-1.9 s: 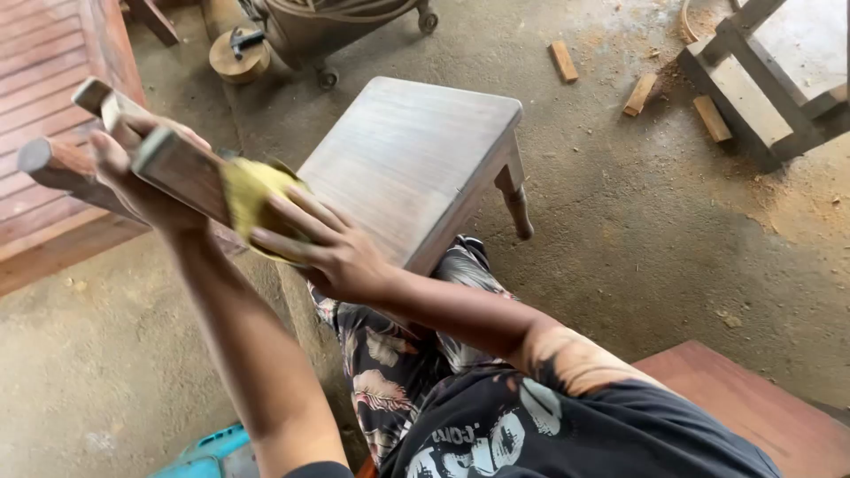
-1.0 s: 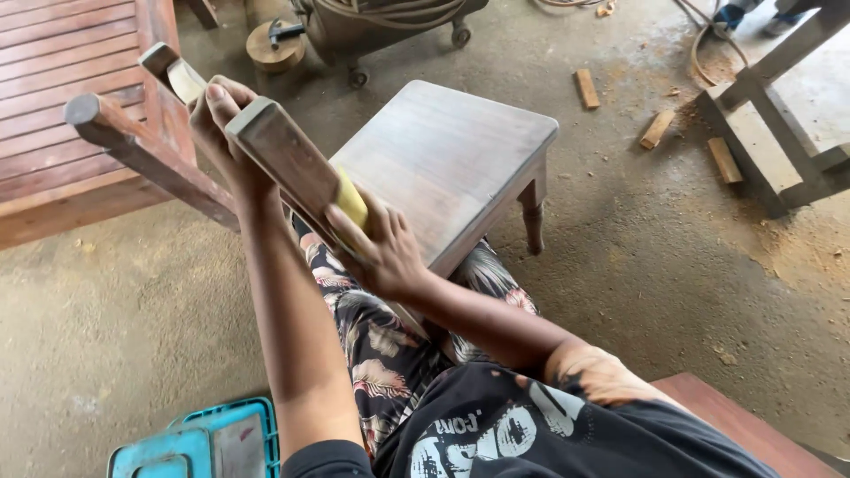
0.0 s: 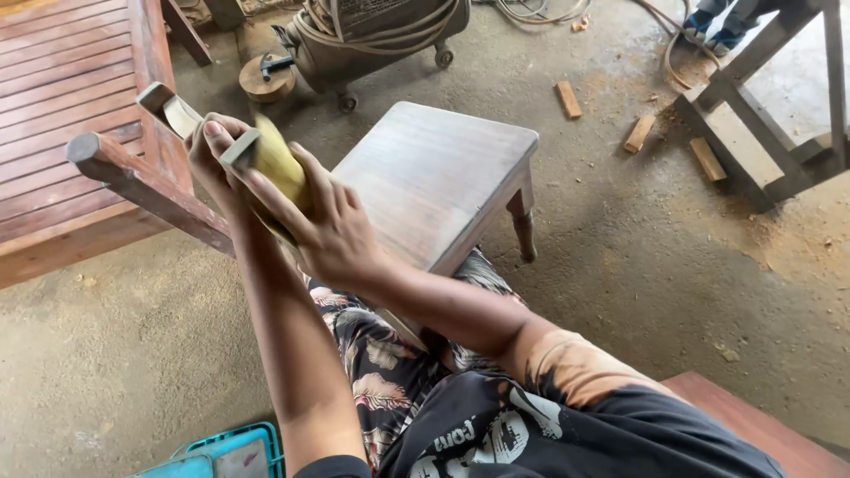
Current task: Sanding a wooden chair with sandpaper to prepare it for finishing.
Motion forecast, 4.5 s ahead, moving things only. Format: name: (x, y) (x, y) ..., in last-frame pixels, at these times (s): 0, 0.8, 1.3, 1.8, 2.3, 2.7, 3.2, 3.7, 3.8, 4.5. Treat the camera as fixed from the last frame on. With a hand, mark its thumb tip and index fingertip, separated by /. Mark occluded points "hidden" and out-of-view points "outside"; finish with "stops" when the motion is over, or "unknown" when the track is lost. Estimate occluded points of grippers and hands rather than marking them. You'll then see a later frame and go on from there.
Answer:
wooden chair: (394, 206) (397, 186) (391, 196) (381, 196) (386, 196) (389, 194) stops
yellow sandpaper sheet: (278, 170) (287, 210) (200, 209) (204, 163) (217, 144) (202, 152) (234, 143) (230, 148) (240, 165) (310, 218)
left hand: (210, 124)/(247, 143) (240, 223)/(270, 236) (204, 207)/(149, 183) (242, 155)/(178, 141) (215, 145)/(223, 117) (195, 162)/(197, 142) (250, 158)/(235, 137) (268, 173)/(210, 159) (282, 202)/(237, 173) (337, 237)/(304, 212)
right hand: (273, 214)/(255, 177) (301, 218)/(288, 191) (360, 209)/(368, 181) (357, 233)/(346, 197) (354, 236)/(342, 206) (356, 241)/(345, 214) (356, 238)/(344, 217) (372, 251)/(345, 216) (362, 240)/(346, 220) (360, 242)/(350, 230)

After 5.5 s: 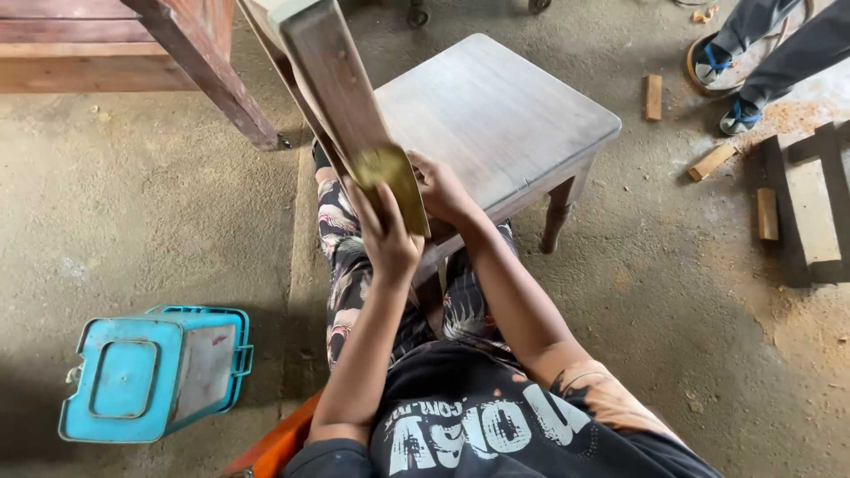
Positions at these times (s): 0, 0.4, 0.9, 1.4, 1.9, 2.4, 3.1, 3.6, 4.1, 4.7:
wooden chair: (452, 139) (459, 137) (440, 116) (450, 128) (455, 126) stops
yellow sandpaper sheet: (390, 189) (371, 81) (347, 101) (335, 52) (321, 18) (320, 50) (348, 112) (344, 121) (352, 108) (363, 135)
left hand: (397, 207)/(387, 177) (381, 100)/(337, 52) (360, 112)/(320, 68) (365, 83)/(316, 27) (364, 62)/(323, 0) (362, 81)/(322, 28) (377, 123)/(318, 83) (368, 131)/(316, 86) (378, 134)/(328, 88) (398, 158)/(358, 122)
right hand: (399, 176)/(390, 161) (410, 175)/(392, 152) (424, 141)/(441, 120) (444, 156)/(455, 137) (453, 155)/(457, 139) (455, 159)/(458, 141) (457, 158)/(462, 140) stops

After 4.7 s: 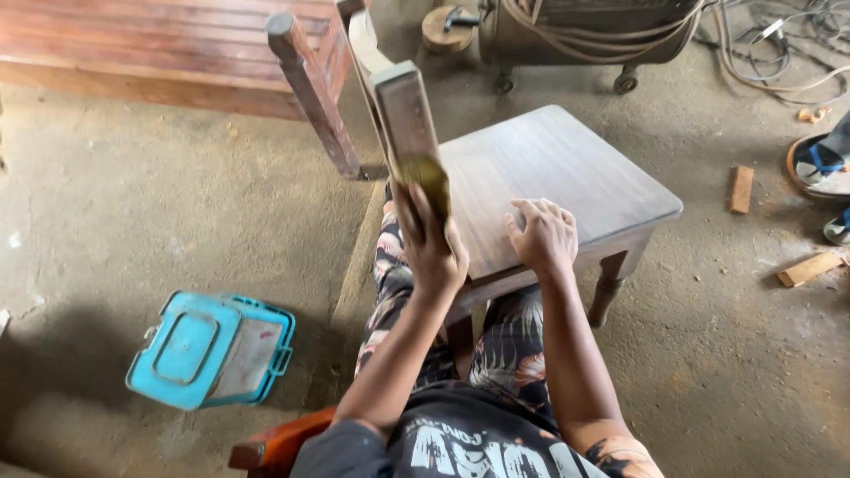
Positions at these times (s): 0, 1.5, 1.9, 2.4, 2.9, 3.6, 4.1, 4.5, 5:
wooden chair: (509, 195) (505, 195) (507, 192) (506, 194) (492, 197) (477, 191) (498, 183) (505, 183) (498, 187)
yellow sandpaper sheet: (426, 193) (430, 207) (425, 182) (420, 187) (513, 238) (495, 209) (463, 223) (474, 195) (470, 206)
left hand: (452, 214)/(423, 182) (453, 228)/(445, 198) (442, 203)/(427, 170) (439, 204)/(431, 161) (481, 246)/(479, 250) (434, 43)/(428, 60) (462, 79)/(457, 50) (452, 86)/(448, 61) (418, 70)/(452, 62)
right hand: (509, 218)/(515, 205) (511, 215)/(515, 204) (511, 214)/(515, 203) (511, 216)/(514, 204) (582, 231)/(499, 202) (506, 227)/(496, 221) (458, 258)/(452, 231) (455, 230)/(463, 200) (460, 239)/(471, 206)

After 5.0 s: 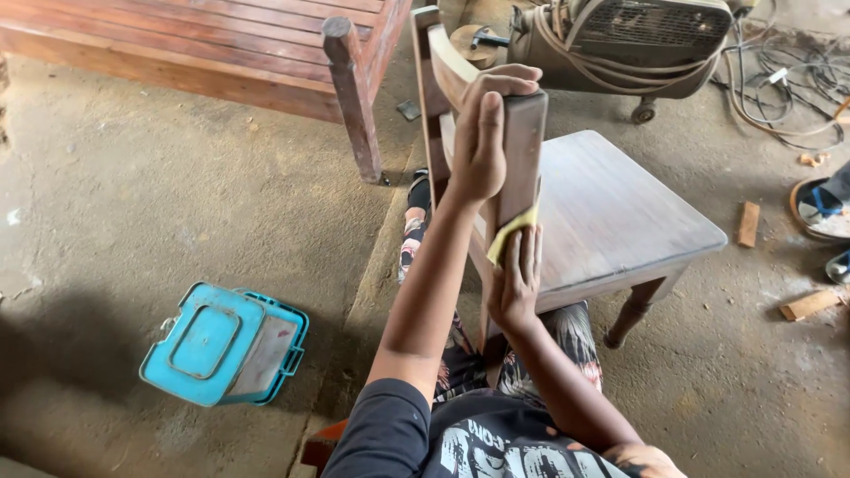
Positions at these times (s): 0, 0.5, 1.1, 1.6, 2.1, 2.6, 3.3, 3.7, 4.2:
wooden chair: (558, 223) (564, 235) (570, 242) (567, 231) (579, 220) (571, 223) (562, 219) stops
yellow sandpaper sheet: (514, 232) (521, 234) (516, 259) (525, 261) (532, 206) (512, 197) (498, 219) (486, 253) (486, 288)
left hand: (495, 95)/(529, 89) (495, 101)/(521, 98) (497, 104)/(526, 102) (550, 87)/(532, 82) (544, 93)/(558, 84) (525, 91)/(541, 80) (521, 87)/(534, 83) stops
right hand: (500, 266)/(515, 233) (495, 271)/(508, 240) (494, 275)/(526, 241) (508, 269)/(539, 239) (503, 229)/(519, 202) (484, 247)/(497, 202) (473, 254)/(484, 220) (471, 289)/(463, 260) (470, 322)/(469, 293)

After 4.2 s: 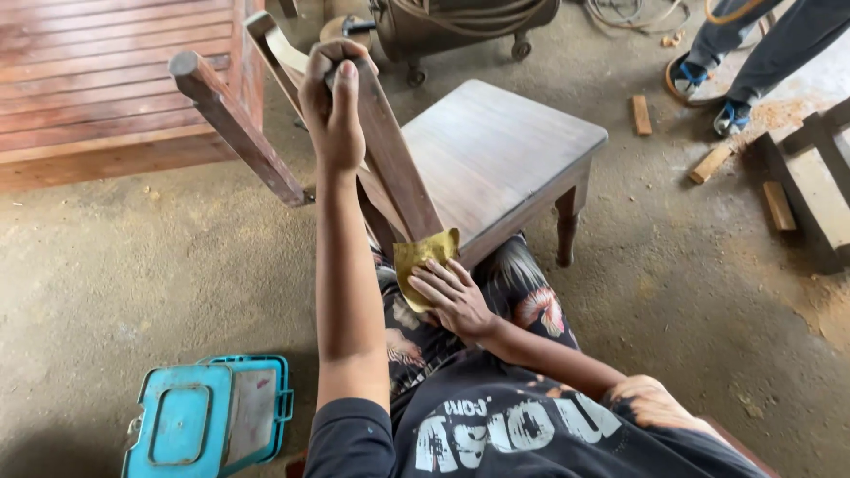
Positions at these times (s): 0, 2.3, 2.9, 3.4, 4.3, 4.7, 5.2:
wooden chair: (456, 177) (474, 113) (406, 165) (401, 158) (393, 158) (401, 166) (402, 147)
yellow sandpaper sheet: (426, 266) (591, 172) (525, 193) (517, 175) (440, 212) (510, 205) (507, 174)
left hand: (347, 62)/(365, 55) outside (250, 119)/(271, 114) (264, 166)/(273, 141) (258, 168)/(269, 140) (277, 173)/(287, 155) (398, 192)/(382, 180)
right hand: (424, 302)/(412, 275) (581, 178)/(595, 177) (515, 199)/(525, 185) (510, 189)/(519, 165) (419, 258)/(411, 219) (497, 224)/(505, 202) (485, 190)/(497, 165)

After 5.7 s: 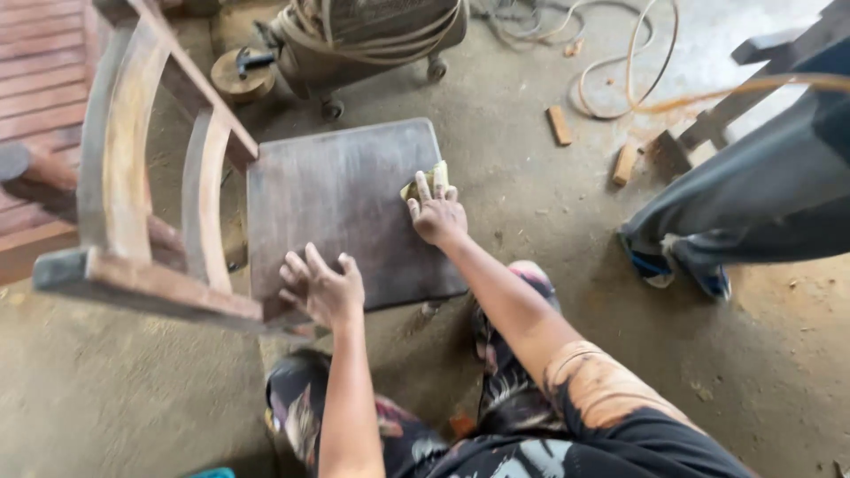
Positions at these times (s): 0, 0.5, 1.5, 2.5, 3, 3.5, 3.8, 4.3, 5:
yellow sandpaper sheet: (425, 186) (441, 259) (407, 248) (463, 248) (461, 238) (461, 210) (454, 198) (452, 226) (369, 235)
left hand: (345, 259)/(309, 246) (330, 261)/(297, 241) (302, 245)/(288, 242) (292, 233)/(265, 235) (297, 236)/(261, 236) (292, 235)/(256, 235) (294, 239)/(257, 239) (294, 239)/(257, 239) (291, 244)/(256, 246)
right hand: (412, 201)/(422, 176) (426, 291)/(417, 262) (386, 279)/(385, 245) (451, 267)/(462, 237) (454, 253)/(465, 226) (454, 219)/(466, 198) (447, 204)/(461, 180) (424, 246)/(431, 217) (357, 262)/(343, 232)

